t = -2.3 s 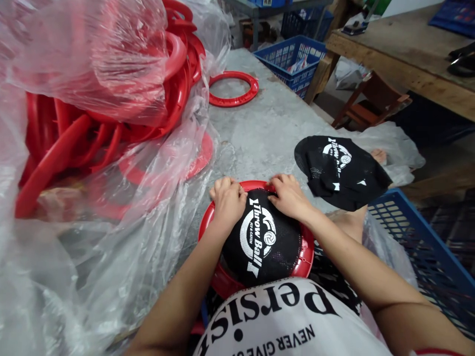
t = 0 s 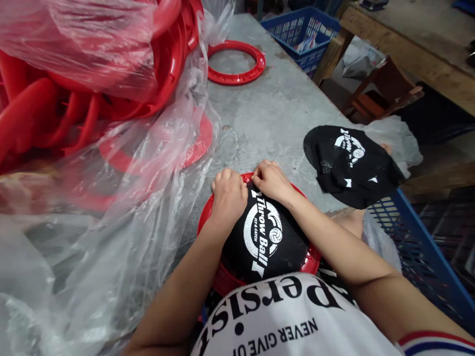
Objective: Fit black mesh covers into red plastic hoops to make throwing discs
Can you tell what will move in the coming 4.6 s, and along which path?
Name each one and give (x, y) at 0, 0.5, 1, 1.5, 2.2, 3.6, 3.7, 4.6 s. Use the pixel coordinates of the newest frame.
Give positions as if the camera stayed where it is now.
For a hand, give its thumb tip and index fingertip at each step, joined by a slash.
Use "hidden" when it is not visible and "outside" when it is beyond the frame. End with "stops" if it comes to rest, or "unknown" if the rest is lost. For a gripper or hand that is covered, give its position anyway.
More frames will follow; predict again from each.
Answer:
left hand: (241, 185)/(243, 187) (239, 184)/(242, 187) (241, 186)/(243, 189) (241, 186)/(242, 189) (244, 192)/(242, 188) (231, 185)/(234, 190) (230, 185)/(233, 190) (230, 198)/(229, 196)
right hand: (254, 176)/(255, 180) (257, 180)/(254, 180) (252, 185)/(255, 187) (248, 182)/(240, 183) (245, 187)/(246, 189) (243, 181)/(247, 185) (243, 181)/(247, 185) (234, 192)/(236, 191)

